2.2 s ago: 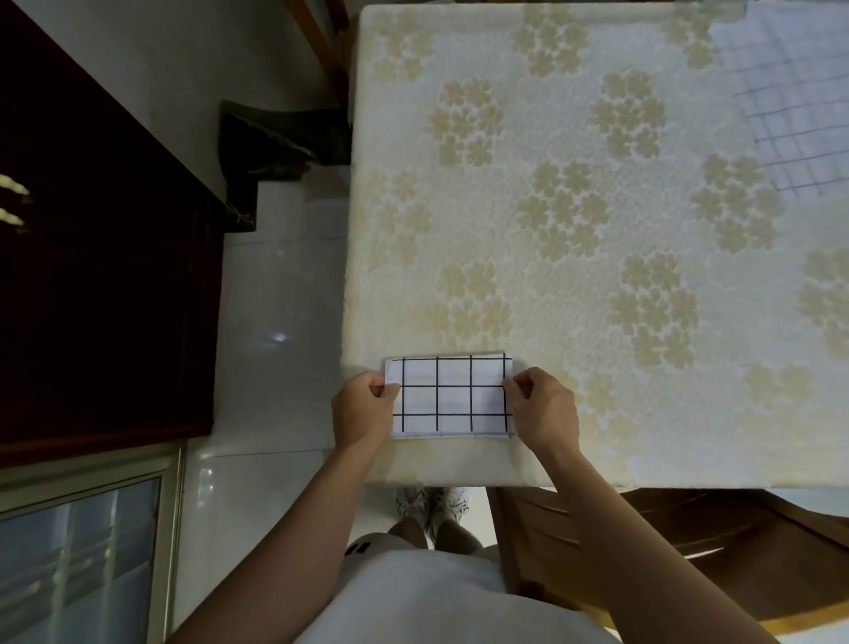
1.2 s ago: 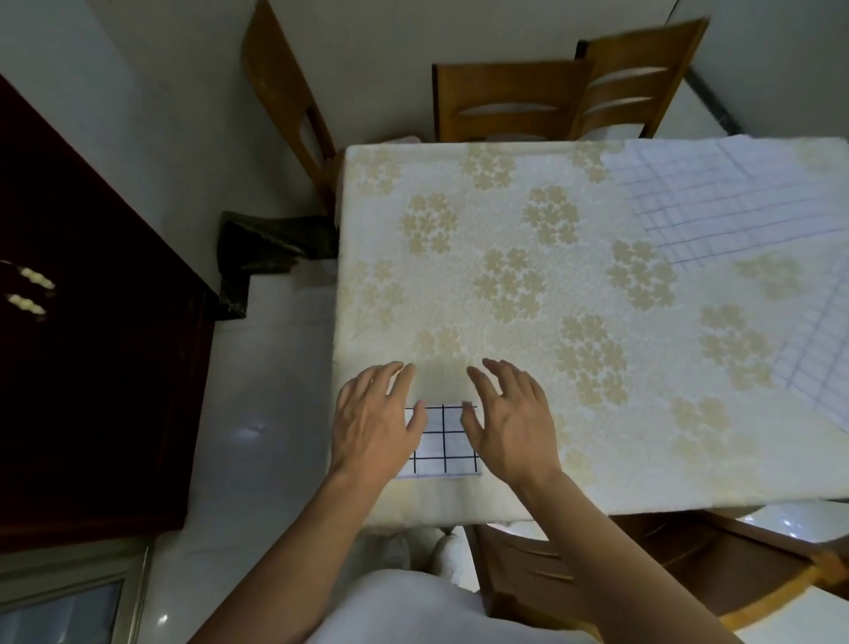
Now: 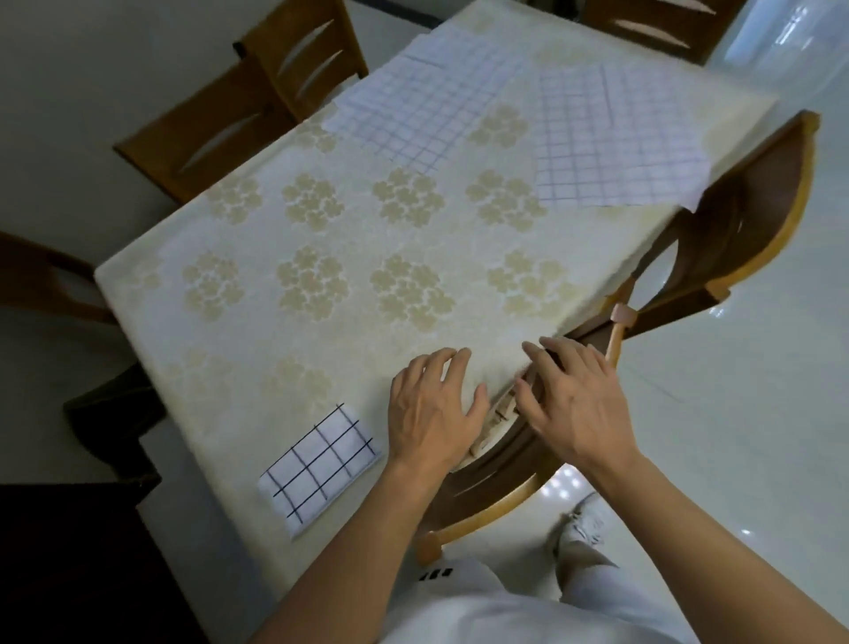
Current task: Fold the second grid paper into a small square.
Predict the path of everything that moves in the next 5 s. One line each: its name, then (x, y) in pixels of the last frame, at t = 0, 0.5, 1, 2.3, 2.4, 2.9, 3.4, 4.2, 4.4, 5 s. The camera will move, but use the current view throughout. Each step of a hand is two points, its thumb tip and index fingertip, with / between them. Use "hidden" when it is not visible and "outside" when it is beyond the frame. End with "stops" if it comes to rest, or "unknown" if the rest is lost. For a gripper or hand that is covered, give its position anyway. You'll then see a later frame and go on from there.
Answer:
left hand: (477, 385)/(461, 356) (701, 303)/(676, 279) (823, 231)/(793, 213) (810, 53)/(769, 68) (806, 47)/(766, 66) (762, 64)/(723, 91) (716, 110)/(678, 124) (704, 155)/(673, 139) (699, 144)/(671, 132) (715, 161)/(680, 120)
right hand: (521, 380)/(533, 351) (749, 312)/(744, 293) outside (843, 53)/(826, 45) (832, 45)/(812, 41) (760, 61)/(727, 71) (704, 94)/(675, 100) (691, 114)/(667, 115) (688, 111)/(663, 112) (684, 88)/(667, 94)

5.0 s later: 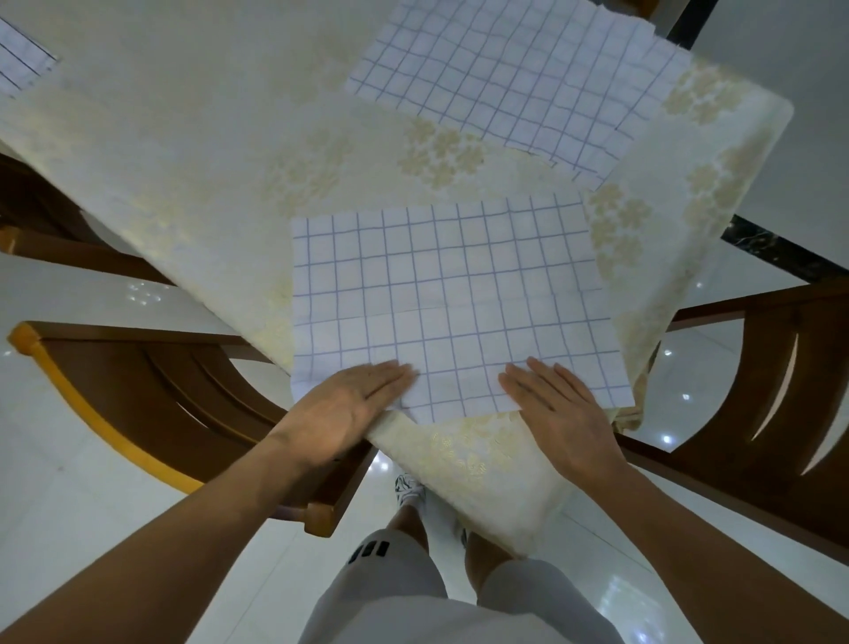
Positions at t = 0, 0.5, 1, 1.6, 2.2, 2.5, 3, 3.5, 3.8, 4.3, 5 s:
white grid cloth: (451, 308) (457, 321) (475, 323) (466, 288) (458, 284) (463, 272) stops
left hand: (360, 430)/(412, 372) (371, 422)/(411, 374) (357, 439)/(388, 373) (350, 270)/(375, 251) (359, 252)/(377, 214) (445, 300)/(446, 256) (453, 316)/(450, 273) (438, 291)/(438, 252) (393, 281)/(390, 242) (454, 293)/(448, 251) (422, 299)/(407, 256)
right hand: (531, 404)/(510, 376) (549, 416)/(529, 387) (582, 428)/(555, 388) (540, 245)/(527, 247) (531, 245)/(523, 221) (514, 283)/(518, 251) (501, 305)/(520, 263) (477, 283)/(495, 243) (557, 282)/(587, 243) (511, 284)/(535, 245) (524, 287)/(547, 244)

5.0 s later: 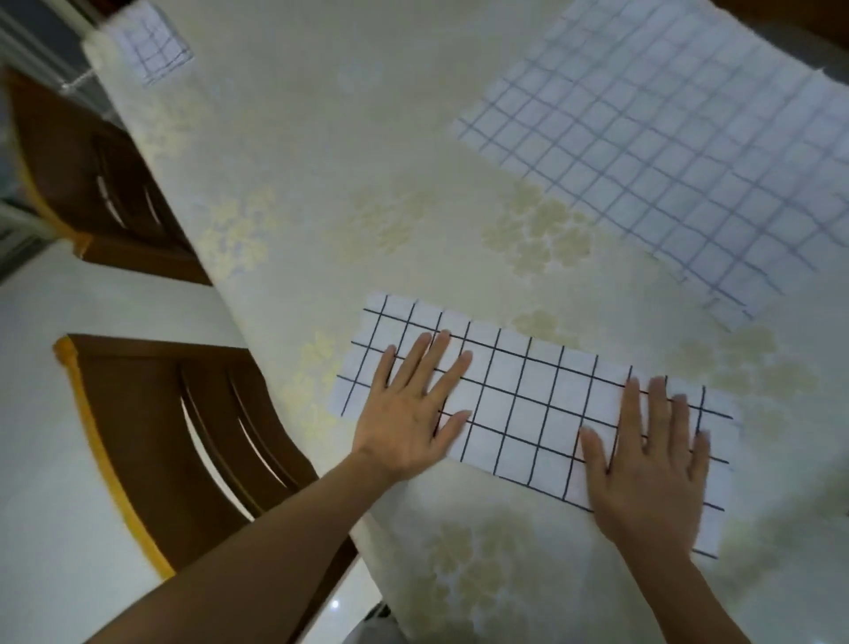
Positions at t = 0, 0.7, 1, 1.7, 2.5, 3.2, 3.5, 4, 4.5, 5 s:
white grid cloth: (531, 418) (531, 418) (498, 414) (489, 399) (446, 414) (531, 469) (547, 456) (557, 458) (552, 470) (552, 470)
left hand: (463, 409)/(461, 352) (371, 402)/(353, 377) (354, 398)/(340, 386) (353, 373)/(332, 362) (300, 338)/(307, 331) (541, 525)/(560, 491) (592, 575)/(615, 528) (520, 464)/(488, 412) (526, 440)/(470, 388) (542, 451)/(480, 400)
right hand: (594, 436)/(643, 389) (412, 347)/(384, 324) (374, 342)/(349, 335) (363, 353)/(356, 345) (331, 301)/(342, 307) (607, 439)/(558, 435) (659, 482)/(607, 475) (646, 430)/(608, 418) (493, 416)/(469, 363) (505, 416)/(486, 357)

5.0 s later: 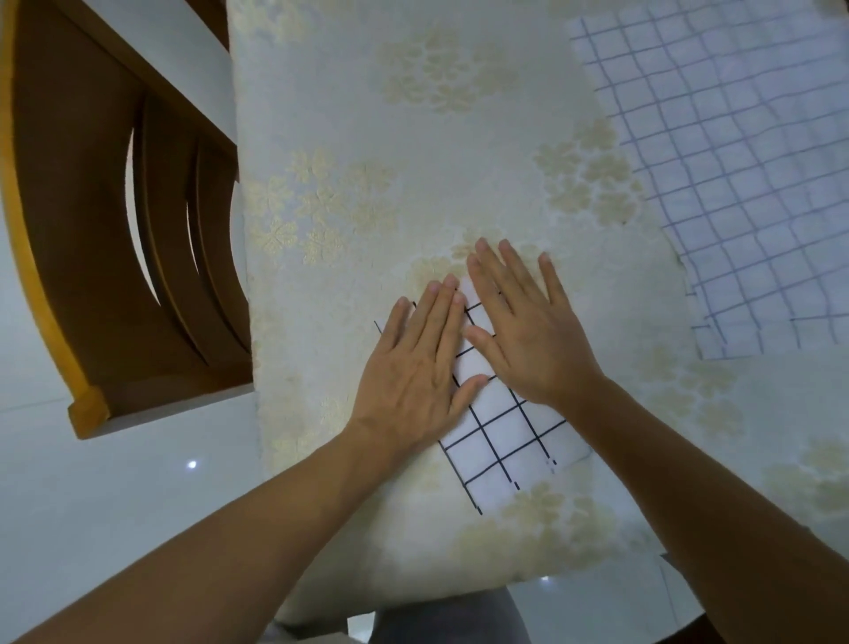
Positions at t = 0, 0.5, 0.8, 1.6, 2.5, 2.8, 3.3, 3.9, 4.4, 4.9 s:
white grid cloth: (480, 392) (480, 392) (480, 392) (480, 392) (497, 383) (498, 384) (460, 333) (472, 364) (481, 379) (493, 386)
left hand: (485, 368)/(453, 294) (484, 375)/(451, 302) (489, 373)/(450, 300) (441, 346)/(423, 282) (427, 314)/(427, 290) (416, 319)/(425, 303) (383, 269)/(402, 255) (425, 416)/(458, 377) (484, 451)/(485, 412) (496, 388)/(472, 324)
right hand: (468, 322)/(480, 260) (480, 353)/(496, 287) (487, 347)/(504, 280) (481, 320)/(477, 260) (459, 300)/(449, 283) (451, 305)/(468, 297) (440, 236)/(430, 241) (519, 384)/(486, 359) (539, 410)/(509, 385) (476, 361)/(470, 313)

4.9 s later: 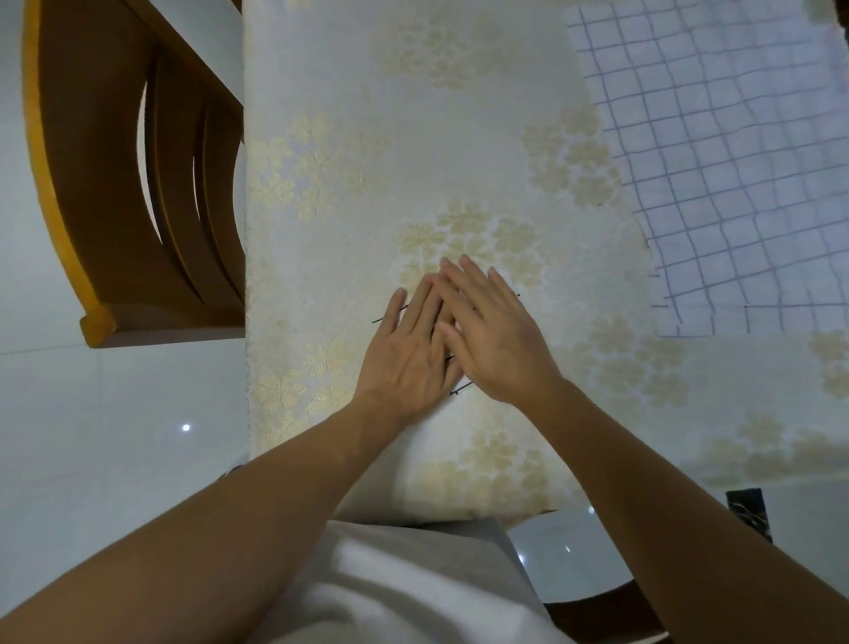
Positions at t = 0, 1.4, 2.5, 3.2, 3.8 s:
white grid cloth: (454, 343) (454, 343) (449, 333) (409, 352) (326, 405)
left hand: (465, 344)/(448, 286) (382, 345)/(369, 320) (391, 335)/(382, 357) (328, 323)/(312, 358) (217, 373)/(253, 381)
right hand: (447, 318)/(446, 275) (535, 288)/(536, 256) (500, 312)/(516, 332) (471, 339)/(464, 325) (414, 358)/(428, 404)

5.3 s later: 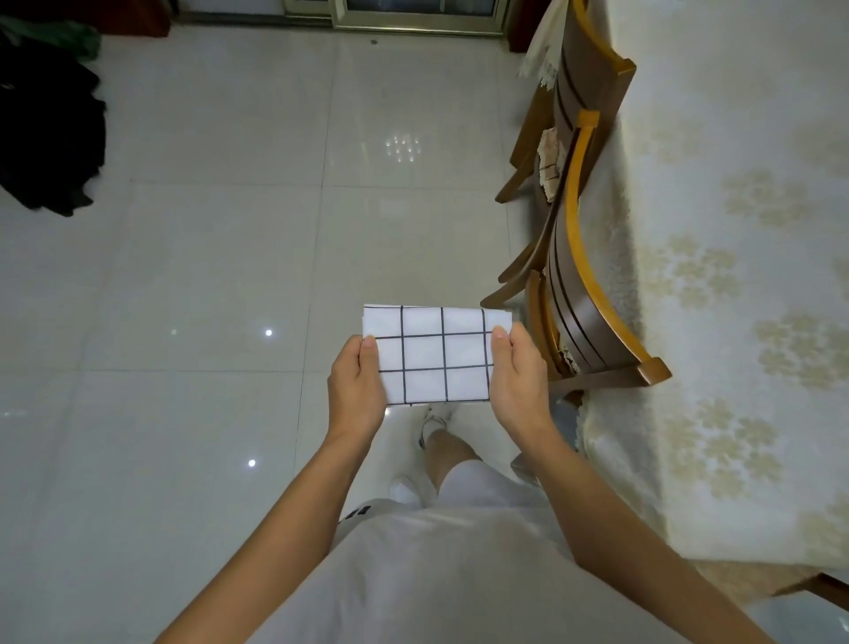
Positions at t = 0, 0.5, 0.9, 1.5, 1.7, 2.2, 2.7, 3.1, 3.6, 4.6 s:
white grid cloth: (436, 355) (458, 178) (469, 100) outside outside outside outside outside outside outside
left hand: (367, 340)/(375, 369) (400, 163)/(401, 192) (416, 86)/(417, 104) outside outside outside outside outside outside outside
right hand: (501, 329)/(492, 353) (513, 167)/(510, 183) (519, 96)/(515, 111) outside outside outside outside outside outside outside

